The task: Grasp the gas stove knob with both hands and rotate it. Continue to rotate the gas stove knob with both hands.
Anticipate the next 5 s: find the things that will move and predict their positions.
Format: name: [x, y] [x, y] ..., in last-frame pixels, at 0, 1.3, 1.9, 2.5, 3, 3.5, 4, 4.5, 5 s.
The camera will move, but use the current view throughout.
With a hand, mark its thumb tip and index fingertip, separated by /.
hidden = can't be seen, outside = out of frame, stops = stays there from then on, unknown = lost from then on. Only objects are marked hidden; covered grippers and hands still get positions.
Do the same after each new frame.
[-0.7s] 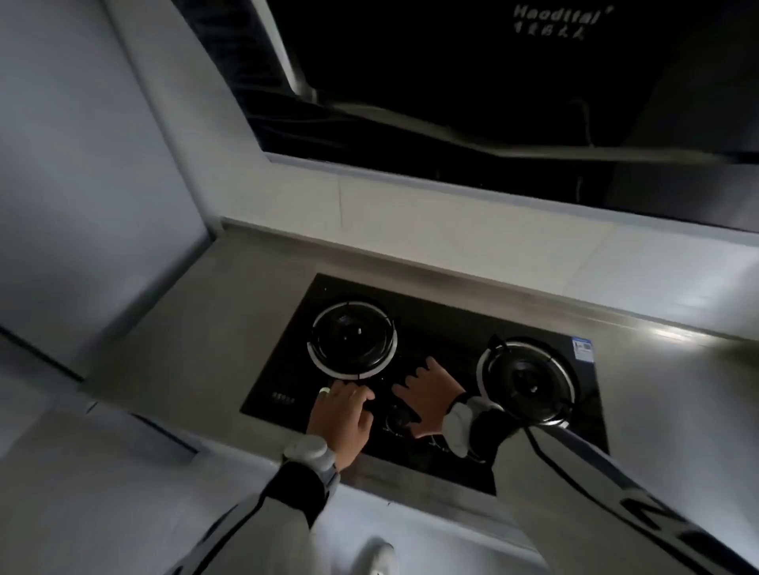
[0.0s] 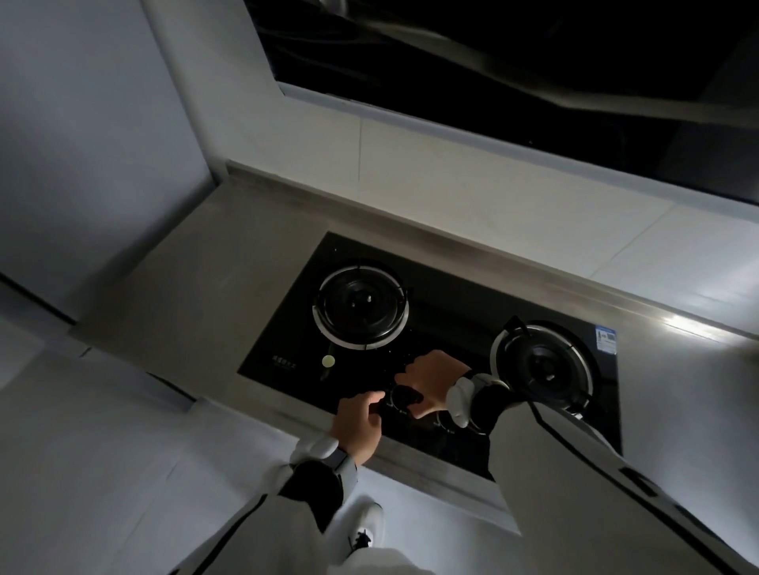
left hand: [369, 412]/[381, 390] [386, 405]/[405, 378] [423, 390]/[432, 374] [440, 451]/[443, 414] [429, 452]/[444, 407] [434, 459]/[443, 413] [428, 441]/[445, 401] [421, 409]/[454, 402] [432, 407]/[453, 400]
right hand: [410, 406]/[403, 376] [402, 380]/[418, 398] [469, 391]/[477, 384] [464, 416]/[453, 386] [453, 420]/[464, 394] [453, 419]/[461, 391] [448, 412]/[471, 415] [449, 401]/[462, 426] [451, 406]/[465, 432]

